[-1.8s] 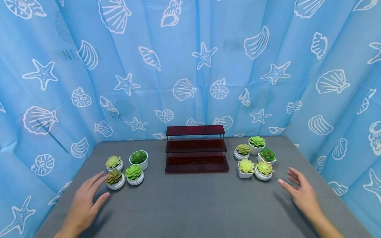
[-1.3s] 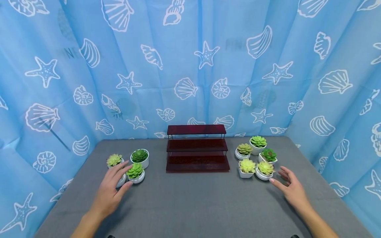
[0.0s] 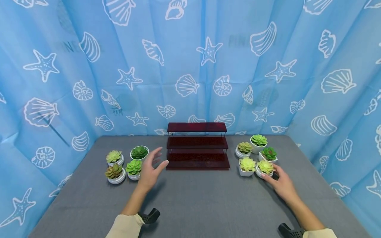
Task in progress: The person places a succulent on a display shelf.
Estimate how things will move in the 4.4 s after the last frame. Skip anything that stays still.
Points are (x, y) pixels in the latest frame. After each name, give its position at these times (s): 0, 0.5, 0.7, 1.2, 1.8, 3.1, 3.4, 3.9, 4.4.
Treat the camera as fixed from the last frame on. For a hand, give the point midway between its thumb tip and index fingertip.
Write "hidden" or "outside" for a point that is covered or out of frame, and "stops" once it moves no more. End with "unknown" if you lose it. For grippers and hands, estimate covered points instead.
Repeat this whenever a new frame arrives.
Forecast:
yellow-green succulent in round white pot: (264, 169) (265, 170) (265, 171) (268, 174) (269, 168) (237, 134) (230, 127) (224, 124) (220, 121)
right hand: (270, 169) (271, 170) (271, 171) (274, 173) (274, 168) (242, 133) (236, 126) (231, 122) (226, 121)

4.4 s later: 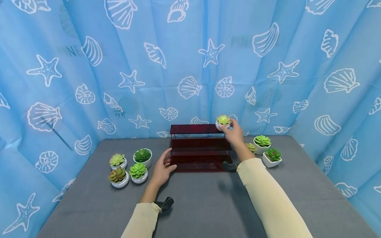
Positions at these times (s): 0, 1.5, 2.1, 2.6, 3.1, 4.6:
right hand: (228, 122) (242, 129) (251, 143) (257, 155) (257, 164) (254, 169)

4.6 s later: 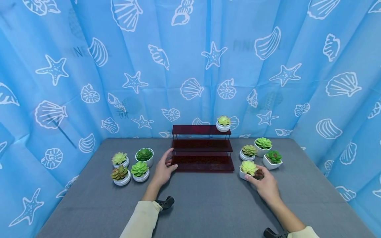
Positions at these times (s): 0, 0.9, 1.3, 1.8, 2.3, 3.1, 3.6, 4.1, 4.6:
pale green succulent in square white pot: (248, 171) (239, 148) (232, 143) (224, 142) (214, 141) (204, 140) stops
right hand: (255, 171) (245, 150) (238, 144) (230, 144) (221, 143) (211, 141) (210, 141) (211, 141) (216, 142)

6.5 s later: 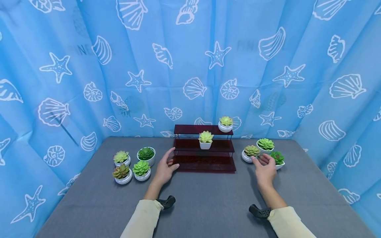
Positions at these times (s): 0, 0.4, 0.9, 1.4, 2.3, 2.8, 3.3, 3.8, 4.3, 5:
olive succulent in round white pot: (250, 153) (250, 153) (251, 153) (250, 152) (238, 142) (230, 142) stops
right hand: (262, 155) (258, 156) (257, 155) (256, 153) (243, 142) (236, 142) (235, 142) (234, 142) (235, 143) (248, 150)

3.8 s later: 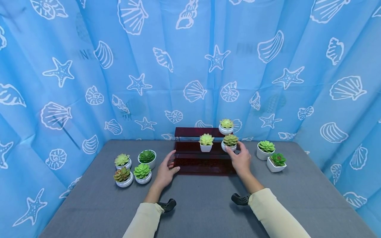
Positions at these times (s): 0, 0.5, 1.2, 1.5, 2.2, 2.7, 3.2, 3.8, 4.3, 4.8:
dark green succulent in square white pot: (277, 162) (277, 162) (277, 162) (277, 162) (277, 162) (276, 162) (276, 161) (267, 164) (252, 164) (238, 165)
right hand: (235, 144) (235, 146) (249, 152) (261, 158) (282, 169) (287, 166) (285, 166) (275, 169) (260, 167) (246, 167)

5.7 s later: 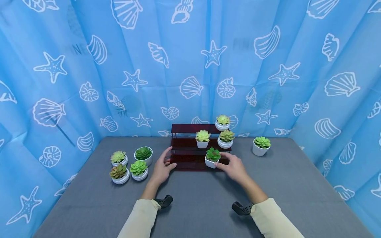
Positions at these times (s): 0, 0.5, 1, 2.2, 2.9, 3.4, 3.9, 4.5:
dark green succulent in square white pot: (213, 157) (207, 157) (204, 156) stops
right hand: (221, 158) (216, 157) (213, 157) (223, 158) (249, 154) (261, 147) (269, 143) (270, 145)

